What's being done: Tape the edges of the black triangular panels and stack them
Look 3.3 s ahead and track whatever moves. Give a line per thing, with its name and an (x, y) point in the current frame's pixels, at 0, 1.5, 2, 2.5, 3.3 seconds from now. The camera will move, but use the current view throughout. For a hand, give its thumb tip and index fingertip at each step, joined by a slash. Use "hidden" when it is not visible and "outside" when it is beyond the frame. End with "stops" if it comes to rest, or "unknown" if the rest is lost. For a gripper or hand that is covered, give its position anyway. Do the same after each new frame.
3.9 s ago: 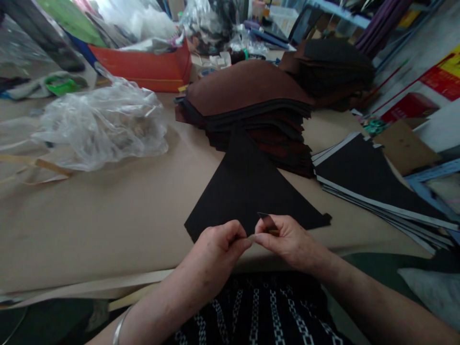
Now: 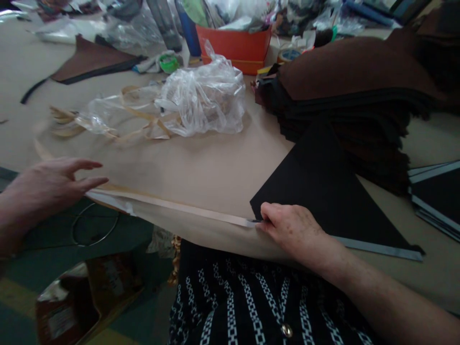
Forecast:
black triangular panel: (325, 199) (325, 199) (314, 196) (331, 249) (342, 270)
long tape strip with tan backing: (172, 206) (127, 195) (161, 198) (178, 205) (200, 206)
yellow-handled blade: (259, 220) (270, 258) (366, 178) (396, 260) (365, 233)
left hand: (117, 172)/(105, 167) (260, 238)/(256, 249) (258, 226)/(258, 232) (272, 246)/(267, 255) (324, 246)/(313, 256)
right hand: (262, 222)/(266, 223) (267, 238)/(256, 210) (361, 181)/(357, 179) (391, 268)/(399, 279) (345, 246)/(336, 240)

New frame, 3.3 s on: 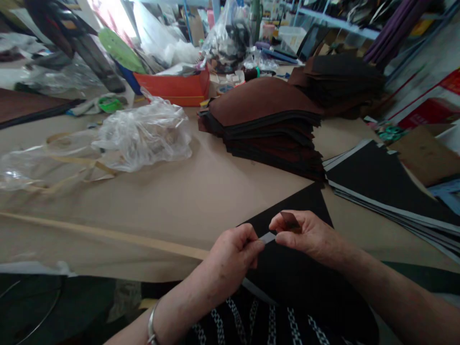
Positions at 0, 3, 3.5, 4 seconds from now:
long tape strip with tan backing: (137, 241) (142, 291) (134, 279) (135, 270)
yellow-handled blade: (289, 221) (327, 175) (252, 218) (232, 220)
right hand: (275, 238)/(273, 234) (321, 185)/(322, 183) (253, 219)/(253, 226) (231, 226)/(233, 224)

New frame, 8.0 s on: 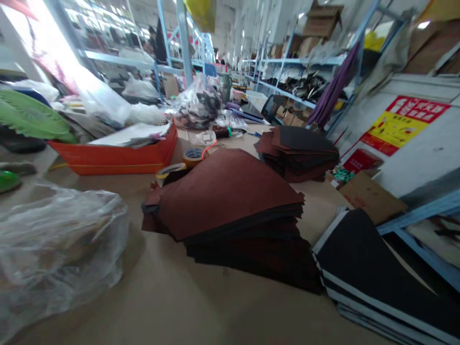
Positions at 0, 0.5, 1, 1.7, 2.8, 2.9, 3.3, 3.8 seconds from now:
black triangular panel with brown back: (230, 190) (230, 190) (230, 190) (221, 189) (322, 331) outside outside outside
yellow-handled blade: hidden hidden hidden (244, 220) hidden hidden outside outside

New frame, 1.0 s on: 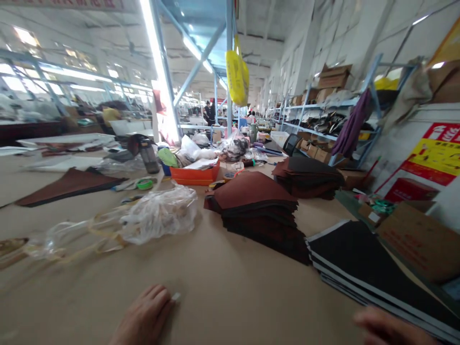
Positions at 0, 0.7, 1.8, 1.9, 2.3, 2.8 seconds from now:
black triangular panel with brown back: (250, 190) (245, 190) (282, 236) (288, 244) (245, 296) (248, 285)
long tape strip with tan backing: hidden (175, 299) (145, 335) (140, 344) outside outside
yellow-handled blade: hidden (255, 203) hidden hidden (243, 276) (287, 293)
left hand: (175, 301)/(169, 313) (169, 301)/(166, 315) (159, 293)/(155, 307) (155, 294)/(152, 309) (189, 337)/outside outside

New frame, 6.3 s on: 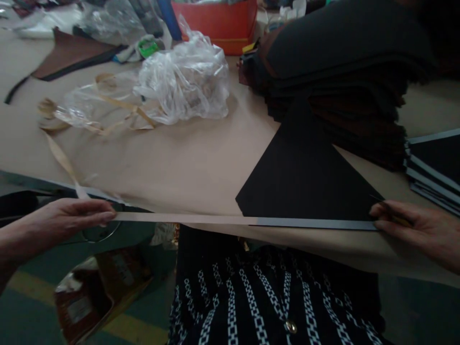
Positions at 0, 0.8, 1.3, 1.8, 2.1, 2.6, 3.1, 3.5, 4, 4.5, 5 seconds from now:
black triangular panel with brown back: (305, 177) (305, 177) (305, 177) (305, 177) (305, 177) (305, 177) (305, 177) (303, 182) (330, 230) (352, 244) (337, 249)
long tape strip with tan backing: (187, 218) (173, 220) (127, 218) (117, 227) (114, 228) (114, 225) (122, 208) (151, 214) (175, 184) (183, 184) (179, 185)
yellow-handled blade: (388, 210) (339, 202) (264, 208) (263, 229) (261, 237) (259, 241) (283, 224) (351, 157) (388, 250) (439, 254) (357, 201)
right hand: (377, 223)/(371, 218) (338, 218)/(331, 217) (252, 204)/(244, 207) (257, 225)/(257, 236) (255, 231)/(245, 211) (254, 231)/(242, 217) (280, 216)/(271, 200) (349, 165)/(347, 163) (389, 259)/(388, 266) (419, 270)/(413, 267) (363, 204)/(353, 194)

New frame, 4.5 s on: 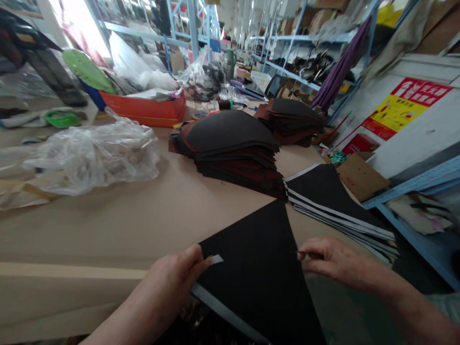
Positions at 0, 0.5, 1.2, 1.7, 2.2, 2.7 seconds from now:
black triangular panel with brown back: (259, 270) (259, 279) (258, 274) (260, 267) (258, 264) (256, 261)
long tape strip with tan backing: (86, 272) (80, 276) (59, 278) (77, 274) (104, 269) (89, 268)
yellow-handled blade: (308, 254) (272, 229) (267, 221) (272, 219) (276, 217) (280, 214)
left hand: (210, 260)/(196, 277) (219, 256)/(209, 272) (221, 234)/(212, 247) (222, 236)/(215, 247) (223, 236)/(214, 247) (218, 238)/(210, 251)
right hand: (302, 270)/(302, 270) (274, 230)/(269, 224) (269, 222)/(269, 221) (277, 324)/(269, 325) unknown

